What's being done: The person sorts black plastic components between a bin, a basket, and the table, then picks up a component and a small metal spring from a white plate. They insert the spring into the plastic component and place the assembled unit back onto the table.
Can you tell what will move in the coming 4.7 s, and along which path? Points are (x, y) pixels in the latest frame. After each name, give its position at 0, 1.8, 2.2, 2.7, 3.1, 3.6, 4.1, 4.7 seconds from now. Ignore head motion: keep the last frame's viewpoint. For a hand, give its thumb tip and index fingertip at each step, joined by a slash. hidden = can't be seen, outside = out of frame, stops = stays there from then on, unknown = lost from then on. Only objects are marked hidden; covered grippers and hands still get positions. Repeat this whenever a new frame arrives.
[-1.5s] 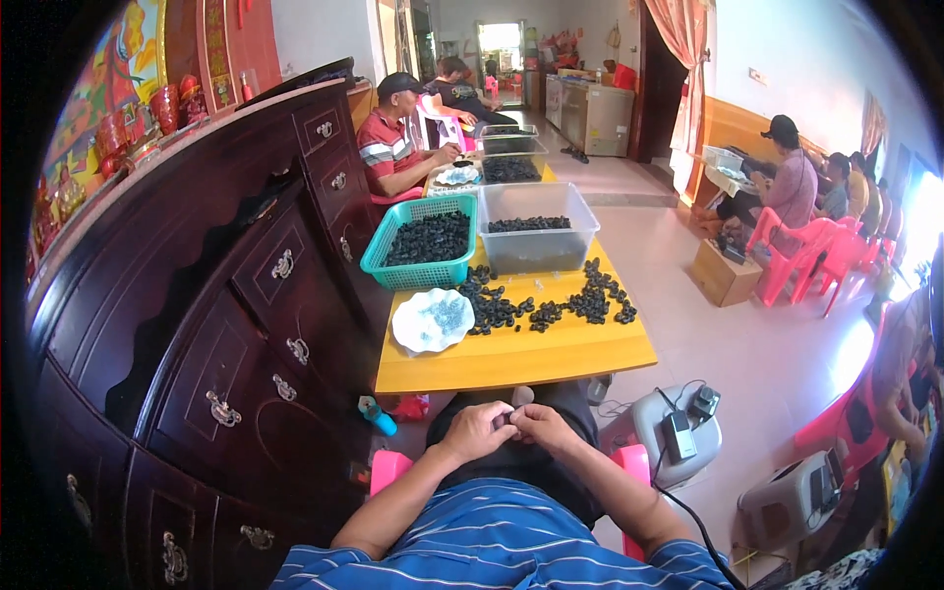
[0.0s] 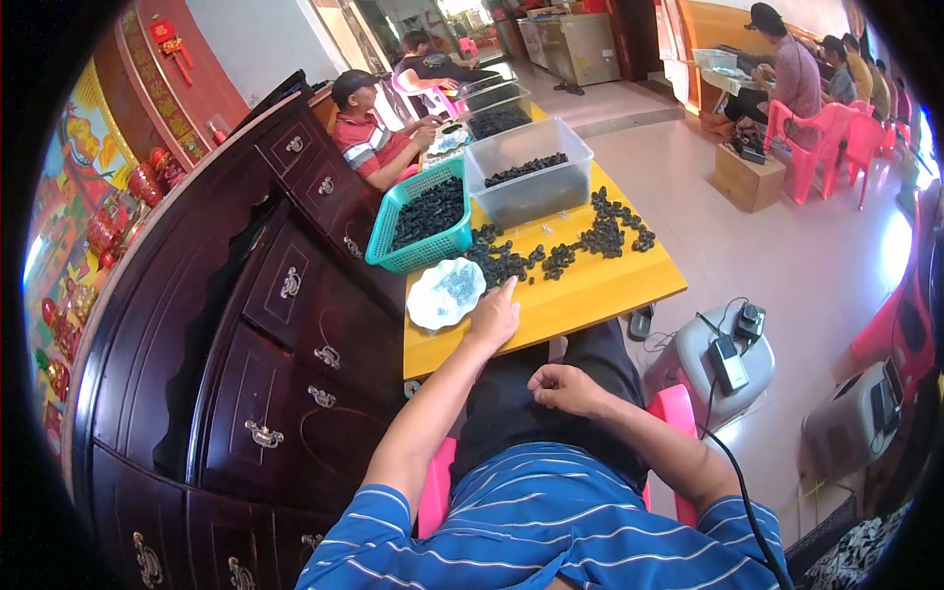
left hand: (516, 306)/(512, 279) (526, 300)/(524, 292) (569, 333)/(577, 318) (511, 245)/(511, 244) (509, 251)/(508, 248) (510, 246)/(511, 247) (503, 249)/(505, 246) (512, 256)/(511, 253)
right hand: (539, 395)/(534, 389) (533, 375)/(529, 375) (575, 328)/(562, 341) (565, 342)/(558, 343) stops

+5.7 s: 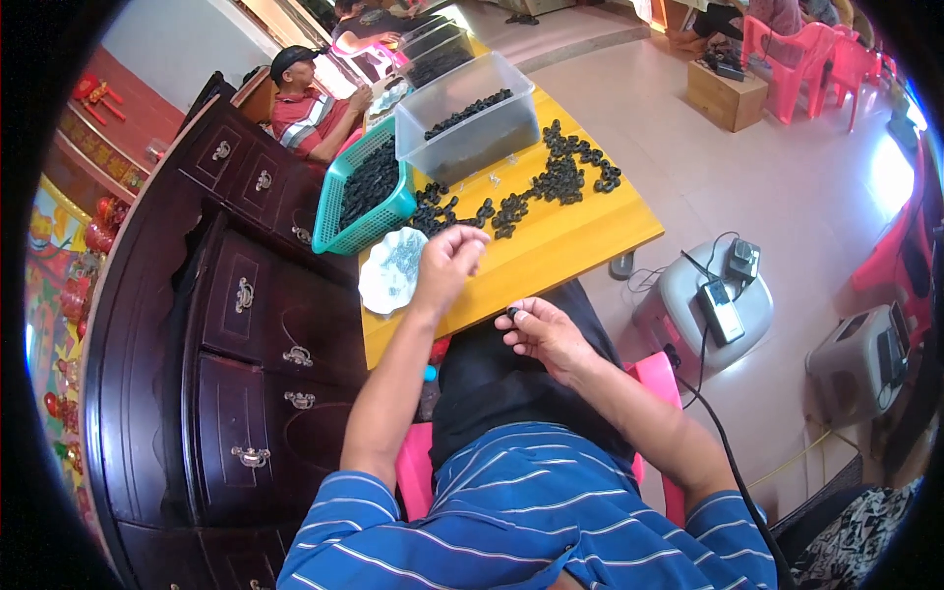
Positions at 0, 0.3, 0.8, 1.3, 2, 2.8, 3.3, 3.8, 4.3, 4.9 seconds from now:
small black plastic component: (512, 313) (503, 323) (501, 328) (499, 329) (494, 331) (492, 347) (492, 353) (502, 344) (498, 322) (502, 330)
left hand: (479, 242)/(487, 241) (487, 312)/(492, 308) (495, 324)/(498, 314) (481, 260)/(476, 246) (479, 270)/(477, 271) (479, 340)/(481, 337) (485, 352)/(486, 352) (496, 343)/(497, 342) (503, 346)/(487, 305) (503, 340)/(501, 318)
right hand: (518, 312)/(510, 309) (513, 321)/(505, 315) (511, 323)/(504, 318) (506, 330)/(499, 328) (502, 332)/(496, 332) (501, 344)/(495, 345) (500, 354)/(497, 352) (505, 345)/(505, 341) (514, 322)/(507, 324) (512, 327)/(510, 327)

